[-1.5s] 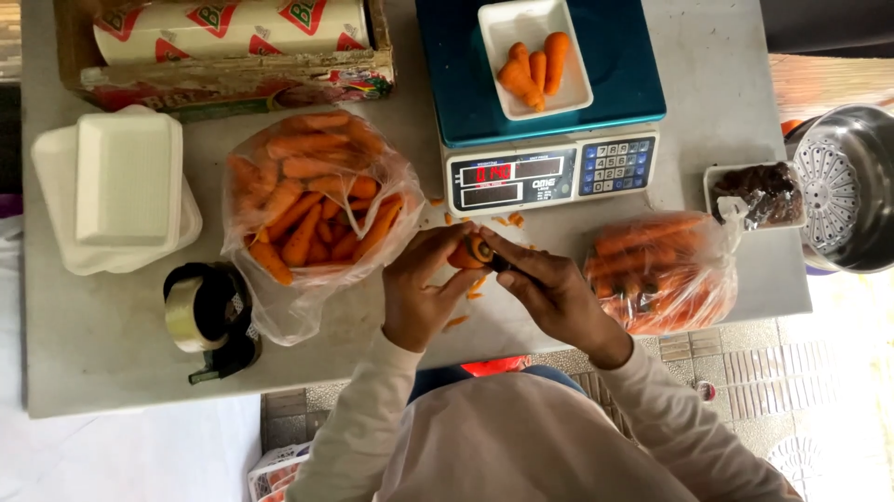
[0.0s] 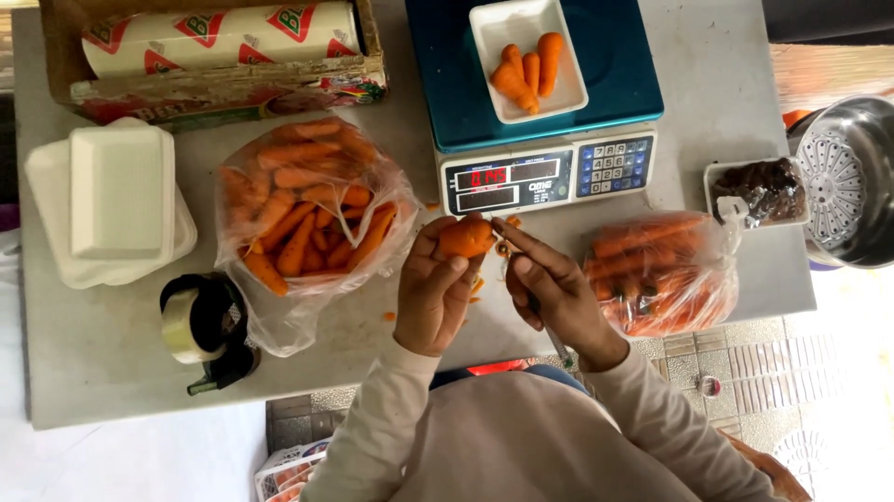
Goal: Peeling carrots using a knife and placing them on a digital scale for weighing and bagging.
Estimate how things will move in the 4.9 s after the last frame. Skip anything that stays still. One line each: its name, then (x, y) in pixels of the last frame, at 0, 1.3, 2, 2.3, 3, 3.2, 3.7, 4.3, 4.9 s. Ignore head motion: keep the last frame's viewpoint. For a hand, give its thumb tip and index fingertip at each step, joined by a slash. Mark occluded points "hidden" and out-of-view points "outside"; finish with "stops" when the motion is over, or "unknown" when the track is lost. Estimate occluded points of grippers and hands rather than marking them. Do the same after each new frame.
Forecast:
small knife with green-tipped handle: (534, 296) (565, 290) (557, 264) (538, 282) (519, 286) (518, 290) (493, 323) (506, 312) (529, 311)
short stubby carrot: (464, 238) (517, 212) (499, 102) (499, 26) (497, 34) stops
tapered carrot with yellow core: hidden hidden hidden hidden hidden (284, 245) (448, 283) (454, 291) (432, 238)
left hand: (466, 257)/(453, 220) (501, 224)/(516, 202) (498, 109)/(486, 92) (497, 40)/(491, 16) (309, 257)/(283, 242) (309, 251)/(276, 231) (459, 312)/(455, 261) (466, 310)/(463, 263) (439, 249)/(425, 223)
right hand: (522, 261)/(498, 225) (564, 263)/(553, 203) (557, 240)/(546, 209) (532, 268)/(520, 240) (506, 272)/(485, 243) (507, 267)/(488, 245) (492, 327)/(464, 262) (497, 321)/(472, 261) (517, 282)/(491, 244)

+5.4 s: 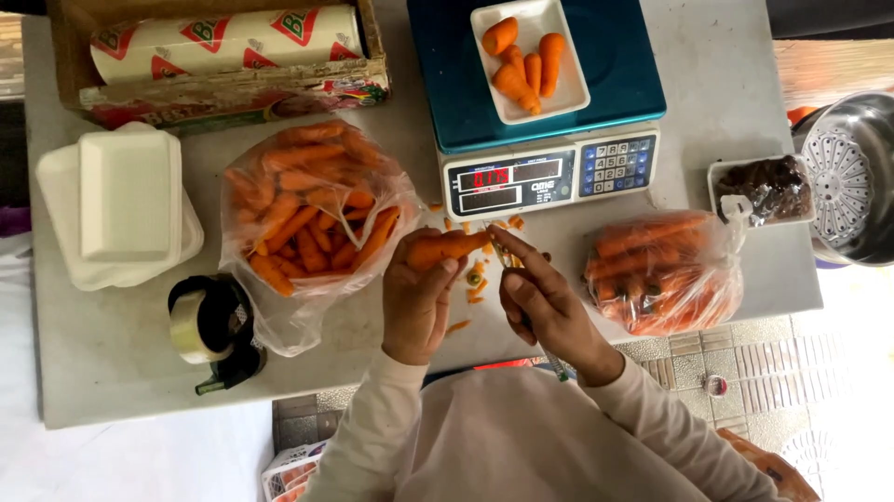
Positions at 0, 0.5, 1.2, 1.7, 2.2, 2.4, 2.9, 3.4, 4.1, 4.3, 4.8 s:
small knife with green-tipped handle: (528, 303) (539, 301) (532, 302) (514, 305) (475, 325) (491, 324) (511, 304) (543, 303) (522, 304) (526, 305) (535, 307)
tapered carrot with yellow core: (446, 247) (491, 100) (528, 40) stops
small conical carrot: hidden hidden hidden hidden (413, 276) (440, 276) (455, 279) (436, 241) (461, 239) (471, 240) (503, 118)
left hand: (456, 258)/(436, 232) (501, 111)/(470, 80) (369, 207)/(366, 204) (285, 237)/(264, 222) (420, 286)/(421, 252) (444, 290)/(446, 253) (462, 288)/(463, 256) (464, 256)/(447, 219) (482, 244)/(466, 222) (492, 245)/(477, 223) (528, 132)/(506, 105)
right hand: (517, 277)/(496, 231) (532, 263)/(518, 239) (519, 268)/(508, 245) (497, 270)/(486, 256) (468, 336)/(442, 263) (487, 331)/(462, 264) (503, 309)/(478, 260) (530, 263)/(507, 221) (513, 265)/(496, 230) (518, 261)/(506, 232) (531, 264)/(523, 256)

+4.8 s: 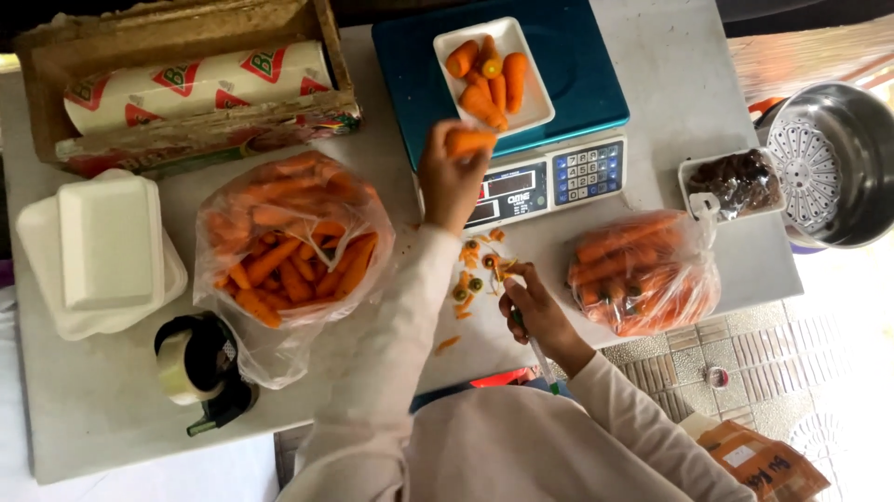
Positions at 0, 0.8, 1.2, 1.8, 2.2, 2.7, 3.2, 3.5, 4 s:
small knife with green-tipped handle: (520, 321) (508, 320) (506, 313) (476, 324) (489, 319) (517, 319) (507, 323) (507, 318) (516, 326)
small conical carrot: (471, 141) (531, 95) stops
slender pointed carrot: hidden hidden (364, 282) (440, 291) (450, 291) (456, 286) (435, 272) (448, 276) (498, 72)
left hand: (495, 152)/(472, 129) (338, 277)/(335, 274) (360, 300)/(342, 282) (446, 307)/(439, 268) (454, 309)/(447, 271) (464, 294)/(451, 266) (426, 277)/(414, 260) (439, 282)/(427, 261) (498, 91)/(491, 65)
right hand: (513, 279)/(505, 271) (491, 282)/(480, 269) (490, 273)/(478, 263) (473, 334)/(454, 269) (479, 325)/(457, 272) (496, 295)/(472, 264) (501, 289)/(478, 262) (504, 282)/(485, 267) (507, 287)/(491, 281)

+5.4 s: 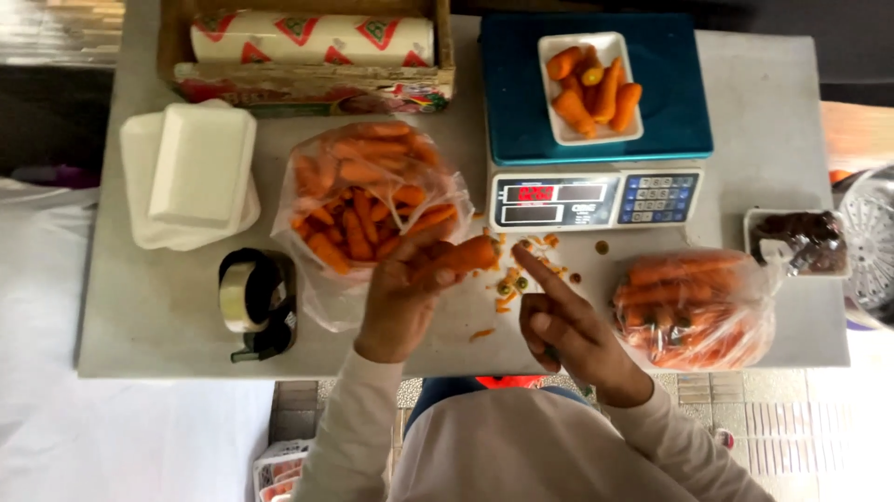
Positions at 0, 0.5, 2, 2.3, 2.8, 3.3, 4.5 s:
small knife with green-tipped handle: (552, 342) (569, 318) (577, 308) (579, 306) (574, 322) (557, 314) (540, 343)
long tapered carrot: (458, 259) (515, 273) (514, 247) (523, 247) (575, 83) (580, 76) (580, 76)
left hand: (459, 272)/(451, 235) (517, 291)/(520, 249) (518, 254)/(502, 232) (530, 256)/(514, 236) (592, 85)/(561, 69) (439, 188)/(438, 176) (480, 309)/(484, 257)
right hand: (537, 317)/(520, 250) (567, 326)/(552, 259) (582, 275)/(559, 244) (586, 267)/(566, 246) (578, 279)/(563, 272) (557, 278)/(548, 262) (523, 322)/(498, 256)

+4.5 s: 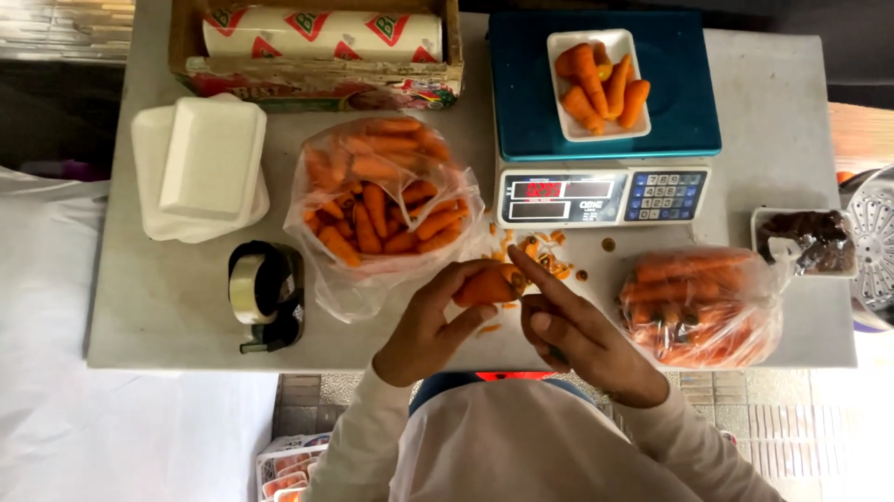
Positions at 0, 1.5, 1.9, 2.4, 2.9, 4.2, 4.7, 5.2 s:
small knife with green-tipped handle: (552, 342) (576, 305) (569, 303) (592, 300) (580, 328) (504, 311) (468, 273) (515, 286)
thick carrot: (487, 286) (493, 233) (505, 241) (533, 203) (605, 34) (596, 33) stops
small tapered carrot: hidden hidden hidden hidden hidden (409, 232) (435, 238) (456, 242)
left hand: (492, 307)/(496, 255) (504, 238)/(487, 213) (515, 250)/(498, 226) (547, 207)/(522, 184) (623, 43)/(614, 20) (416, 245)/(408, 214) (445, 253)/(451, 216) (466, 247)/(460, 215)
right hand: (535, 320)/(510, 254) (574, 270)/(553, 228) (567, 268)/(548, 229) (598, 257)/(574, 235) (579, 280)/(563, 264) (496, 267)/(480, 229) (462, 279)/(455, 220) (502, 258)/(479, 224)

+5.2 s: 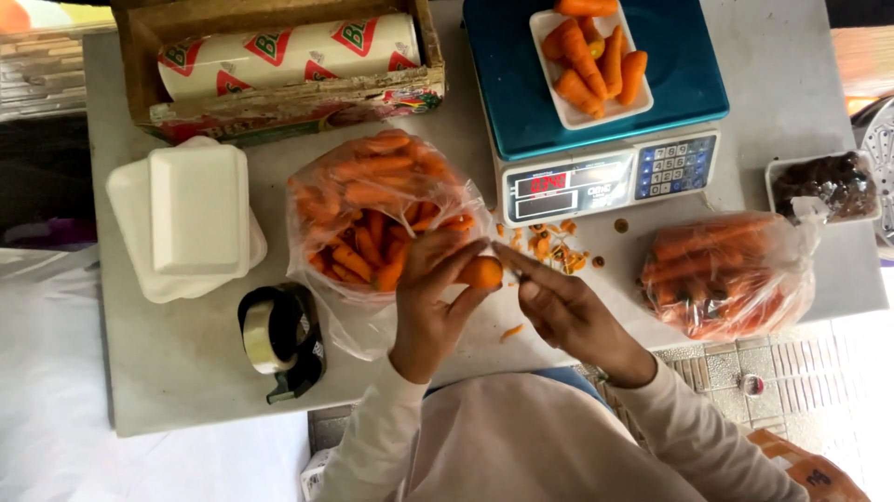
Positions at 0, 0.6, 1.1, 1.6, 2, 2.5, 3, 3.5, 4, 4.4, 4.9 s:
small knife with green-tipped handle: (548, 310) (557, 318) (567, 319) (580, 306) (592, 316) (609, 338) (633, 340) (648, 345) (636, 336) (630, 333) (630, 320)
small tapered carrot: (478, 272) (487, 264) (496, 284) (485, 268) stops
plump orange carrot: hidden hidden hidden hidden hidden (552, 298) (584, 315) (585, 303) (576, 294) (571, 293) (567, 289)
left hand: (489, 276)/(477, 243) (503, 267)/(484, 247) (513, 286)/(485, 266) (450, 275)/(446, 265) (442, 267)/(424, 246) (566, 315)/(559, 278) (596, 327)/(596, 295) (595, 314)/(589, 283) (585, 307)/(576, 273) (583, 307)/(570, 272) (577, 298)/(566, 269)
right hand: (529, 282)/(497, 247) (551, 283)/(522, 243) (561, 274)/(542, 250) (578, 276)/(578, 265) (586, 277)/(573, 259) (608, 348)/(585, 285) (629, 349)/(607, 303) (638, 322)/(605, 289) (632, 332)/(601, 286) (624, 332)/(598, 287) (614, 315)/(588, 277)

